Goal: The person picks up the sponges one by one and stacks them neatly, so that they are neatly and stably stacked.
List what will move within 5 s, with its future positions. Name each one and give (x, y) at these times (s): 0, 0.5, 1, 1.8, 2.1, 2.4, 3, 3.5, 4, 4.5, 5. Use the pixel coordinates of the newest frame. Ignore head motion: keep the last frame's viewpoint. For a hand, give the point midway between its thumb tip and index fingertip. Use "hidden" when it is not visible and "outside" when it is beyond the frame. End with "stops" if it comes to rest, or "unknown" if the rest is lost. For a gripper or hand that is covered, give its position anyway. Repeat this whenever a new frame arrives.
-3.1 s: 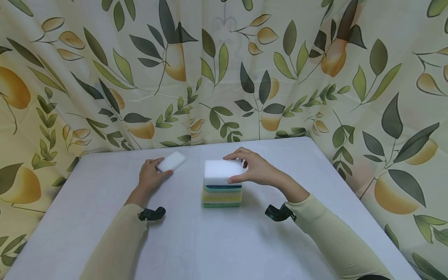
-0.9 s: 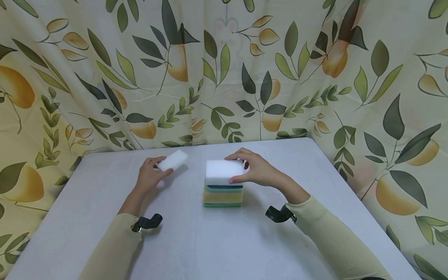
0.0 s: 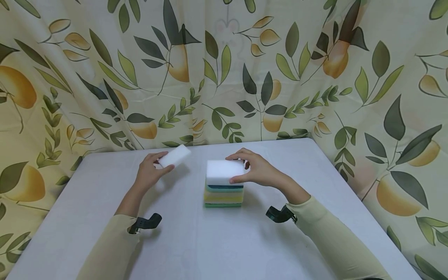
white sponge: (174, 157) (175, 155) (177, 154) (183, 152) (187, 153) (190, 153) (200, 157) (209, 160) (211, 161) stops
left hand: (178, 159) (178, 157) (180, 156) (187, 155) (190, 155) (194, 155) (203, 159) (211, 161) (214, 162) stops

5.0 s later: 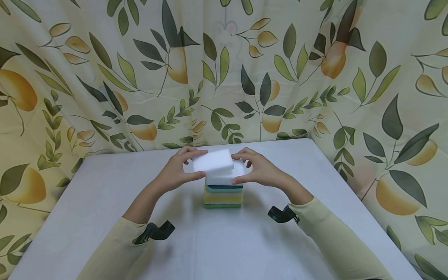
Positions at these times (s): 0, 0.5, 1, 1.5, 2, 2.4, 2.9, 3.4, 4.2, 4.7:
white sponge: (214, 163) (214, 162) (218, 163) (221, 165) stops
left hand: (215, 163) (217, 162) (220, 163) (223, 164) stops

